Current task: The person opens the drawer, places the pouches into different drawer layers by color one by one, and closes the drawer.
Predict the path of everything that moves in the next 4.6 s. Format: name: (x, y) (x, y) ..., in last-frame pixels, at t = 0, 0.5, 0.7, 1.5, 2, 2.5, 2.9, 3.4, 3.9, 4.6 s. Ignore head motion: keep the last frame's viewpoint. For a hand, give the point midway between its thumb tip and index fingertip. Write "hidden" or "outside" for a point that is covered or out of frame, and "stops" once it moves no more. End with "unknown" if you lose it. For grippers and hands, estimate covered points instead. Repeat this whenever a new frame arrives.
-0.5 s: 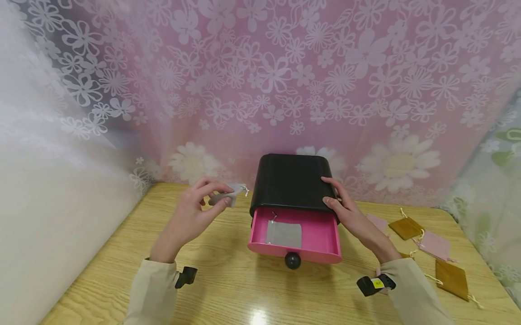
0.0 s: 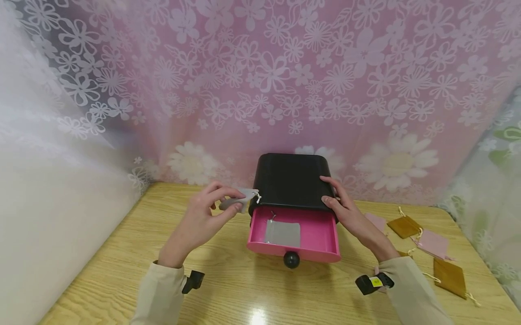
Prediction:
gray drawstring pouch: (240, 200) (254, 207) (260, 211) (278, 222) (281, 224) (284, 220) (285, 220) (283, 225) stops
left hand: (248, 204) (262, 212) (266, 215) (281, 227) (286, 229) (289, 226) (291, 225) (288, 227) (288, 250) (296, 264)

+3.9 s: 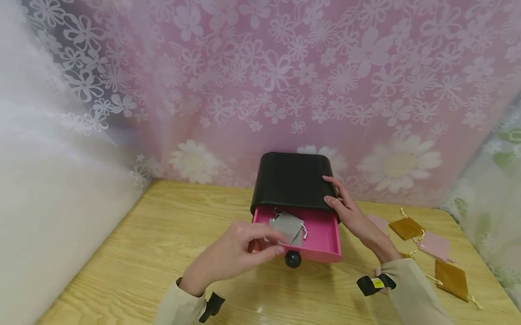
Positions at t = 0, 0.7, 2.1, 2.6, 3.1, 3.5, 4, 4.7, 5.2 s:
pink drawer with black knob: (296, 236) (296, 235) (297, 231) (296, 231) (296, 228) (296, 228) (297, 226) (297, 224) (298, 220)
left hand: (290, 250) (298, 263) (302, 253) (300, 252) (300, 247) (300, 244) (301, 241) (301, 233) (302, 228)

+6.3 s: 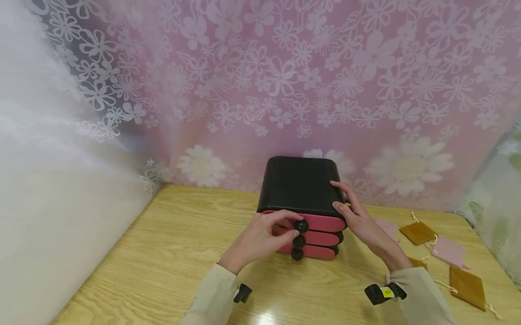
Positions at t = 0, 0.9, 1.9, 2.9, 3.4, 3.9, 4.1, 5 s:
left hand: (306, 227) (289, 216) (277, 184) (279, 180) stops
right hand: (338, 190) (343, 196) (351, 228) (316, 246) (306, 246) (304, 245) (304, 246) (304, 260)

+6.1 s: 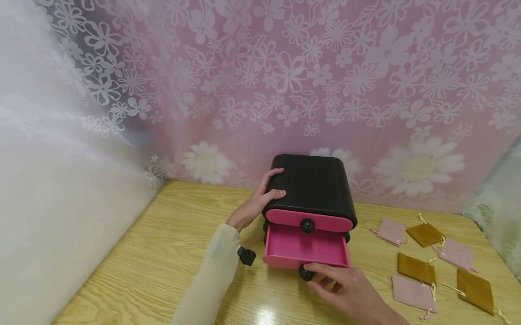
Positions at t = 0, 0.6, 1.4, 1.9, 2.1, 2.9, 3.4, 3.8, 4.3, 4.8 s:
right hand: (313, 280) (312, 289) (351, 279) (382, 270) (388, 270) (412, 277) (412, 288) (409, 294) stops

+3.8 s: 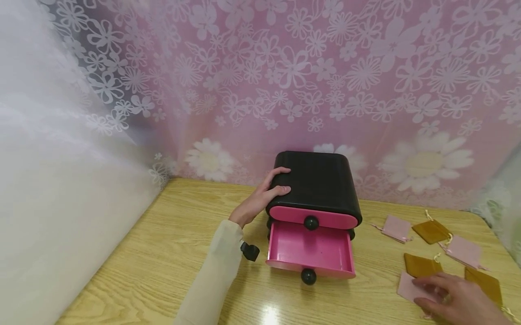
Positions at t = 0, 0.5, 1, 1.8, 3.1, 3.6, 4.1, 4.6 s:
pink drawstring pouch: (418, 290) (417, 291) (416, 293) (396, 271) (337, 249) (328, 246) (321, 245) (318, 243)
right hand: (414, 291) (414, 293) (411, 290) (400, 272) (347, 253) (337, 252) (329, 249) (324, 246)

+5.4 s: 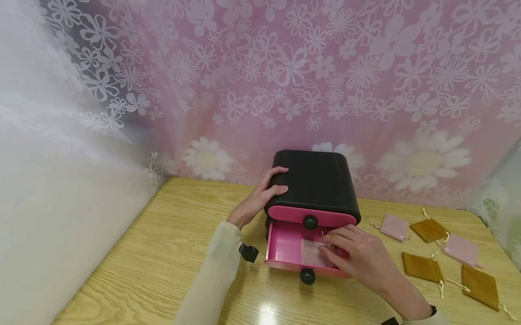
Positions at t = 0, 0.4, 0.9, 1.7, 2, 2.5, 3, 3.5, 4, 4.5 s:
right hand: (323, 246) (335, 247) (364, 241) (394, 230) (401, 225) (407, 225) (405, 222) (404, 220) (400, 221) (397, 223)

